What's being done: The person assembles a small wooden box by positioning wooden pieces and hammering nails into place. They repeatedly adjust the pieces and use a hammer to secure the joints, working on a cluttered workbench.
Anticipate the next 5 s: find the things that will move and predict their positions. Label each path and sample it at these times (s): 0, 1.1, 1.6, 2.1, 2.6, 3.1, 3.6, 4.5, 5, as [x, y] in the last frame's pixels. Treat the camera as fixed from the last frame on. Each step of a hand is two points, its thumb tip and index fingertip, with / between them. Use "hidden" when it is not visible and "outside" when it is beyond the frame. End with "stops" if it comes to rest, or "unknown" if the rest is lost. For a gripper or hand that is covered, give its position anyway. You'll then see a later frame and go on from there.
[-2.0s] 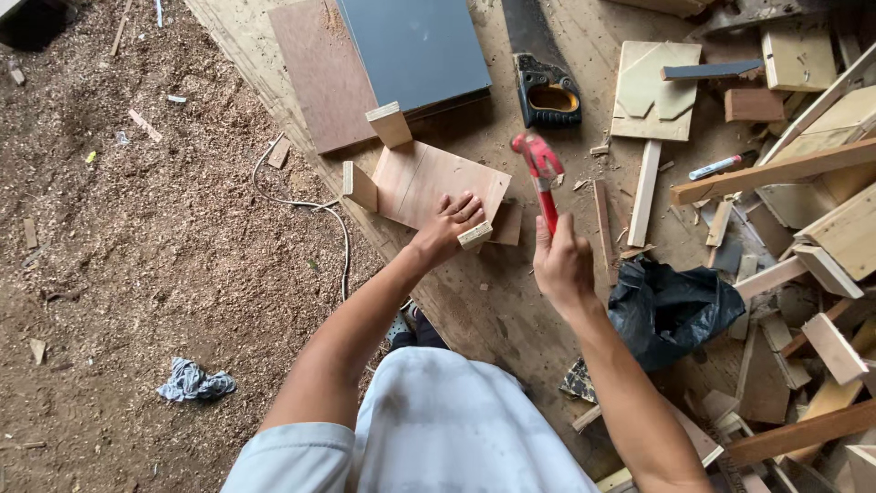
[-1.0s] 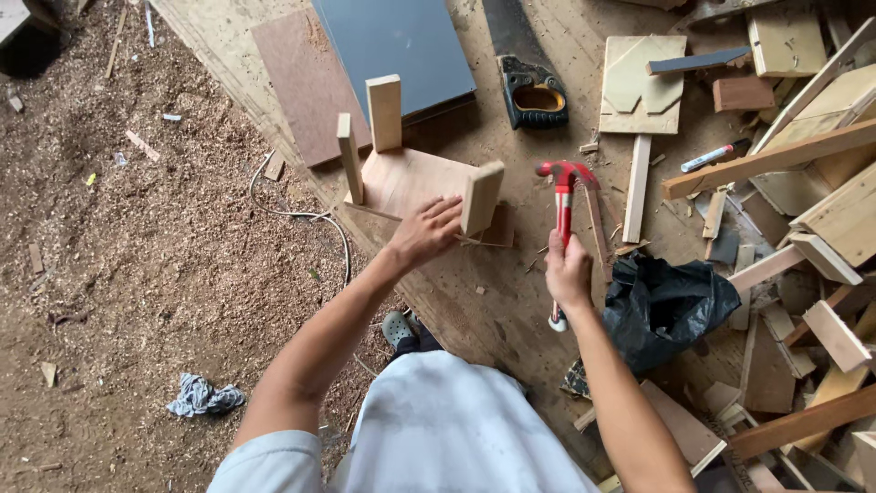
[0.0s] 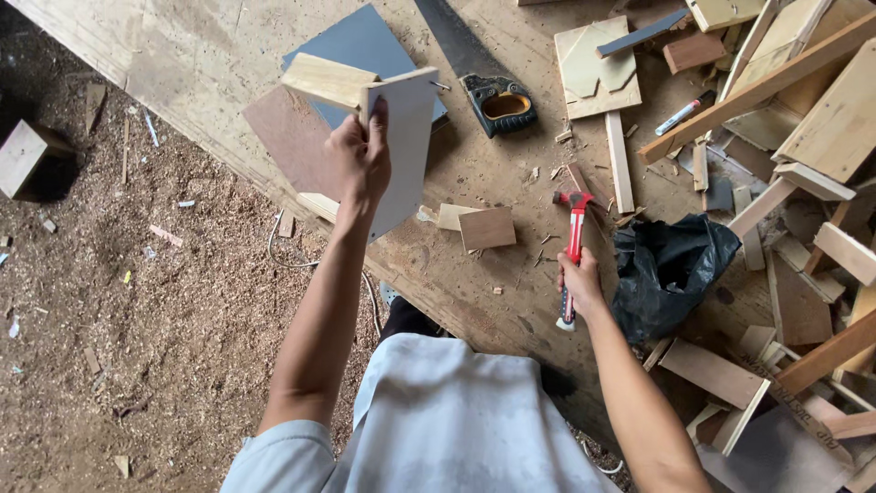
red claw hammer: [574, 244] [538, 199] [524, 200] [538, 215] [518, 239] [507, 261] [558, 223] [548, 114] [570, 99]
wooden panel with three legs: [394, 144] [452, 185] [456, 187] [461, 184] [467, 183] [469, 186] [473, 194] [454, 178] [455, 179]
left hand: [379, 104]/[380, 139] [495, 139]/[469, 135] [496, 139]/[472, 141] [503, 131]/[473, 118] [510, 136]/[490, 126] [528, 159]/[516, 148] [514, 130]/[495, 139] [501, 118]/[495, 117] [503, 112]/[482, 132]
right hand: [559, 252]/[564, 253] [565, 219]/[554, 216] [558, 198]/[544, 197] [571, 241]/[577, 233] [534, 273]/[547, 289] [513, 300]/[522, 319] [597, 226]/[600, 222] [553, 49]/[556, 84] [613, 59]/[622, 97]

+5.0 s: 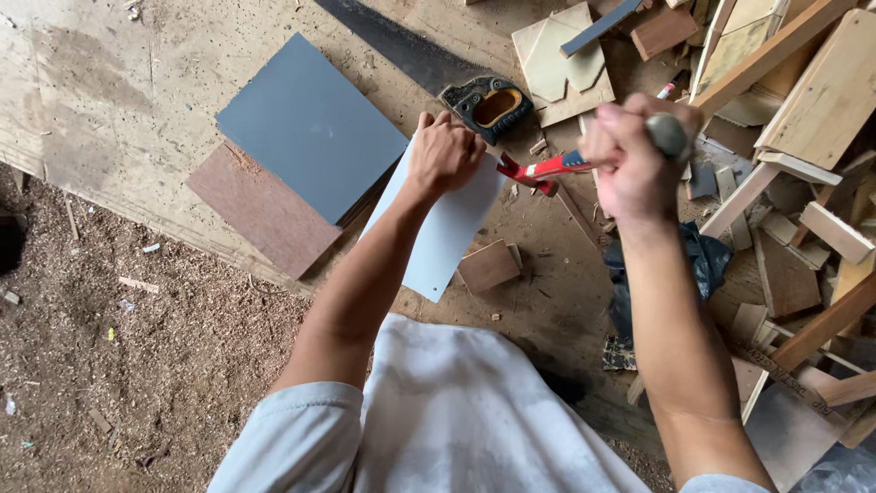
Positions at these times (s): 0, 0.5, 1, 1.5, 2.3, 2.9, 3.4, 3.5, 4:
red claw hammer: [561, 164] [575, 189] [571, 202] [577, 168] [577, 188] [532, 184] [580, 178] [566, 187] [603, 176]
wooden panel with three legs: [441, 222] [438, 222] [436, 225] [436, 216] [443, 222] [442, 223] [446, 223] [445, 229] [444, 202]
left hand: [479, 137]/[459, 162] [475, 138]/[453, 164] [470, 138]/[451, 162] [471, 135]/[450, 161] [472, 133]/[456, 161] [464, 141]/[452, 151] [461, 140]/[448, 152] [463, 145]/[452, 154] [440, 103]/[407, 143]
right hand: [608, 116]/[624, 155] [726, 169]/[703, 201] [698, 194]/[682, 217] [646, 140]/[641, 176] [707, 131]/[699, 162] [607, 58]/[630, 105] [667, 70]/[677, 115] [654, 73]/[670, 112] [743, 37]/[737, 79]

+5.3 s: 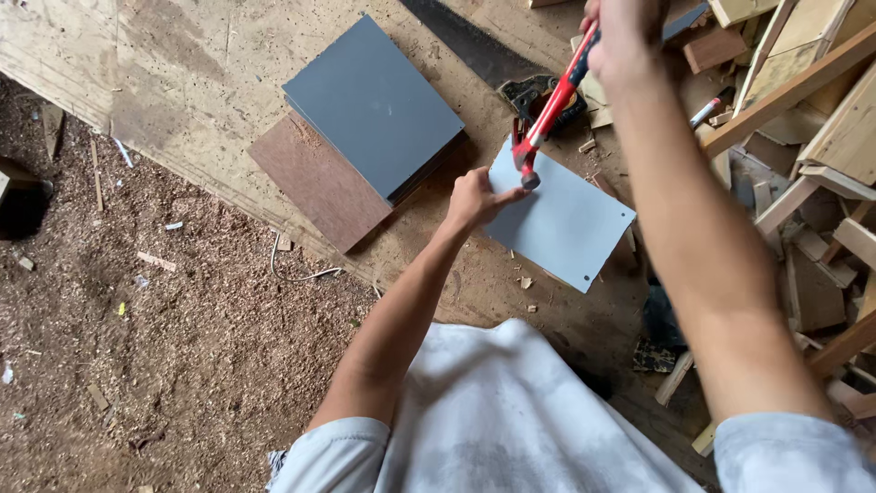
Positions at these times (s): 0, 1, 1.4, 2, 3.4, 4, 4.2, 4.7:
red claw hammer: [556, 103] [539, 185] [537, 198] [538, 158] [541, 146] [533, 163] [538, 159] [545, 158]
wooden panel with three legs: [558, 215] [557, 231] [566, 238] [563, 207] [578, 170] [562, 197] [558, 193] [584, 187]
left hand: [523, 196]/[489, 202] [523, 241]/[504, 212] [528, 240]/[505, 215] [532, 268]/[580, 216] [576, 229]/[590, 212] [482, 194]/[493, 191] [470, 129]/[483, 147] [497, 120]/[504, 155]
right hand: outside/[615, 3] [581, 148]/[587, 178] [563, 163]/[572, 197] [550, 118]/[573, 152] [559, 158]/[574, 180] [550, 129]/[577, 161] [554, 113]/[571, 150] [572, 135]/[574, 166]

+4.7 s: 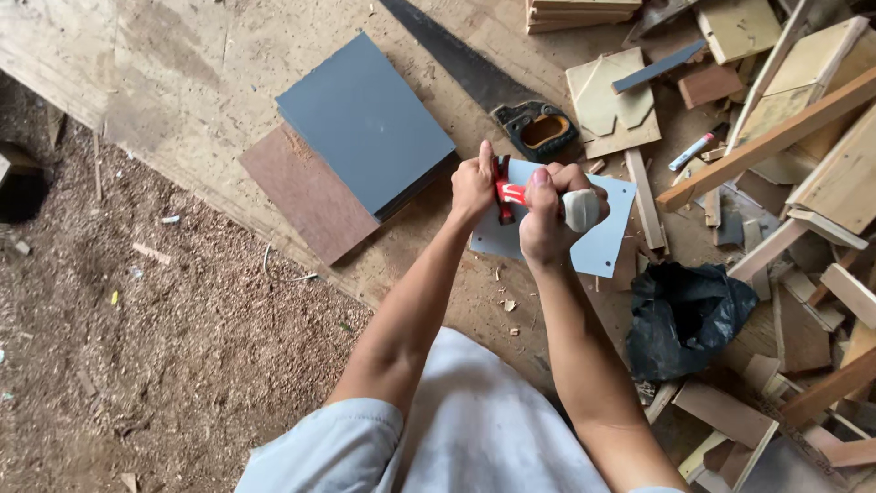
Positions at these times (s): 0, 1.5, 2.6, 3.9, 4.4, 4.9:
red claw hammer: [517, 194] [520, 195] [563, 235] [588, 260] [567, 264] [589, 251]
wooden panel with three legs: [561, 222] [533, 263] [480, 246] [468, 210] [464, 216] [474, 206]
left hand: [487, 146]/[494, 180] [500, 186]/[495, 212] [495, 197]/[500, 170] [502, 202]/[492, 200] [495, 200]/[489, 201] [506, 208]/[497, 210]
right hand: [543, 175]/[546, 204] [474, 121]/[490, 143] [655, 228]/[644, 248] [625, 253]/[626, 276] [626, 264]/[627, 284] [617, 244]/[619, 263]

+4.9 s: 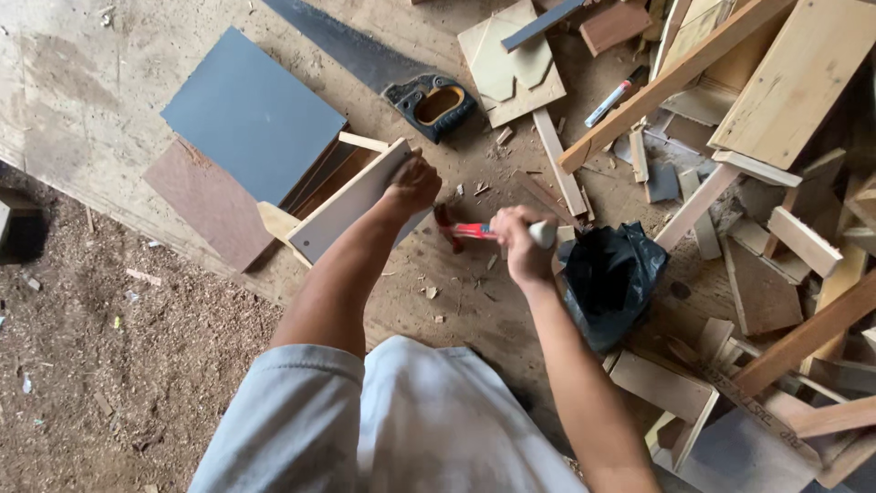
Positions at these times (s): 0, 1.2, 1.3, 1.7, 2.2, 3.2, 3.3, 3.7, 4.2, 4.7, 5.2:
red claw hammer: [479, 231] [492, 250] [491, 254] [461, 294] [435, 251] [399, 174] [403, 204] [414, 226] [478, 248] [480, 250] [467, 252]
wooden panel with three legs: [356, 205] [366, 220] [366, 219] [364, 221] [344, 184] [332, 186] [329, 200] [327, 196] [389, 224] stops
small brown plywood square: hidden [496, 271] [496, 271] [496, 271] [496, 271] [496, 271] [496, 271] [496, 271] [496, 271] [496, 271] [503, 249]
left hand: [429, 188]/[422, 191] [382, 196]/[353, 179] [381, 192]/[355, 178] [371, 201]/[358, 180] [367, 200]/[355, 176] [352, 229]/[344, 174] [347, 232]/[340, 176] [347, 224]/[340, 184] [414, 241]/[429, 198] [419, 246]/[424, 203] [412, 249]/[424, 211]
right hand: [509, 218]/[515, 239] [574, 244]/[582, 247] [568, 258]/[571, 256] [471, 296]/[466, 293] [452, 263]/[462, 263] [417, 214]/[420, 221] [432, 221]/[426, 226] [434, 244]/[437, 257] [486, 257]/[490, 266] [480, 270]/[492, 262] [517, 257]/[535, 224]

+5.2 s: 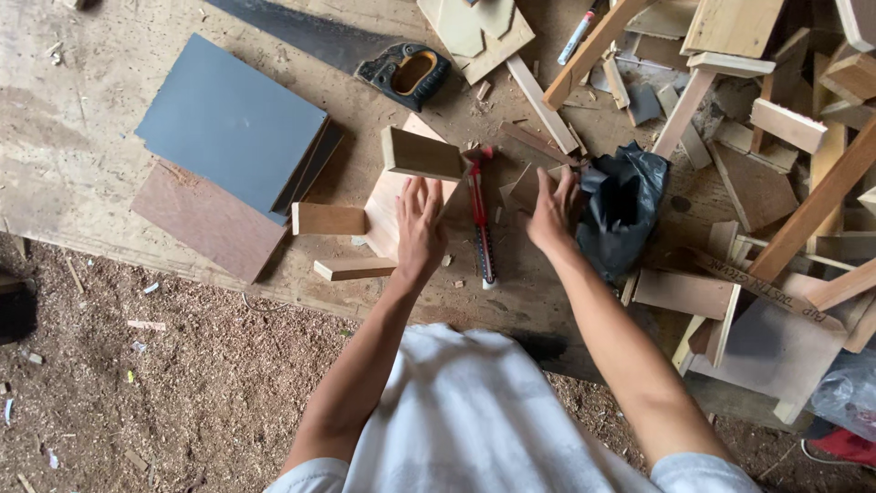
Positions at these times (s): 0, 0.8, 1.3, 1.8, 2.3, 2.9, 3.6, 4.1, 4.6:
wooden panel with three legs: [404, 199] [433, 225] [412, 209] [396, 200] [390, 206] [393, 198] stops
small brown plywood square: [524, 192] [498, 167] [445, 147] [425, 139] stops
small open wooden box: hidden hidden hidden hidden hidden outside outside outside [506, 88]
left hand: [430, 218]/[437, 176] [457, 269]/[464, 260] [429, 263]/[447, 243] [413, 235]/[423, 220] [407, 241]/[414, 204] [443, 263]/[423, 201] outside [401, 35]/[394, 26] [437, 226]/[410, 142]
right hand: [528, 215]/[541, 177] [492, 188]/[519, 156] [481, 162]/[482, 152] [468, 184]/[450, 190] [501, 194]/[498, 191] [502, 156]/[502, 153] [468, 154]/[467, 151] [466, 94]/[459, 99] [515, 137]/[522, 126]

